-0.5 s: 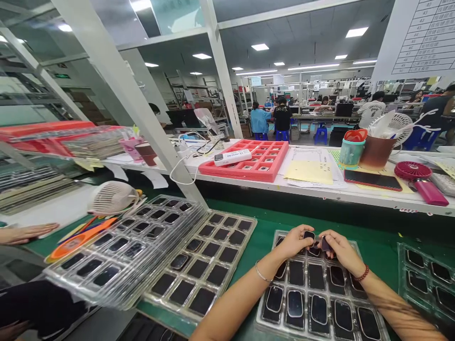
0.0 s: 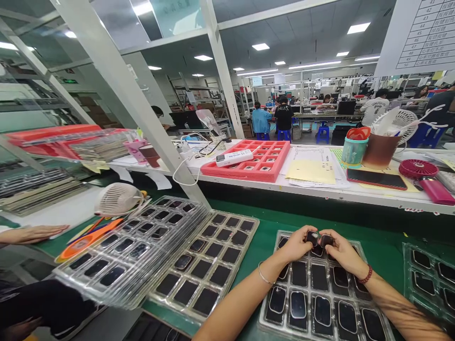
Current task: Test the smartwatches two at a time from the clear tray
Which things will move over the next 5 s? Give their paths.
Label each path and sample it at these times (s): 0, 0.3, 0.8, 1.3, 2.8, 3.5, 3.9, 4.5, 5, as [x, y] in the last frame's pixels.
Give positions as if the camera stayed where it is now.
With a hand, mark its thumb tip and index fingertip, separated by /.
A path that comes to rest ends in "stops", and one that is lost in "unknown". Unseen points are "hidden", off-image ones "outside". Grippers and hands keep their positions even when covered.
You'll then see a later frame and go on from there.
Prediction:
left hand: [312, 244]/[317, 231] [312, 235]/[314, 222] [318, 242]/[316, 224] [313, 241]/[316, 227] [316, 240]/[319, 238] [317, 241]/[319, 238] [314, 247]/[317, 234] [312, 245]/[316, 236] [314, 235]/[317, 238]
right hand: [324, 244]/[319, 233] [327, 238]/[321, 224] [324, 243]/[320, 233] [326, 238]/[320, 228] [324, 242]/[319, 241] stops

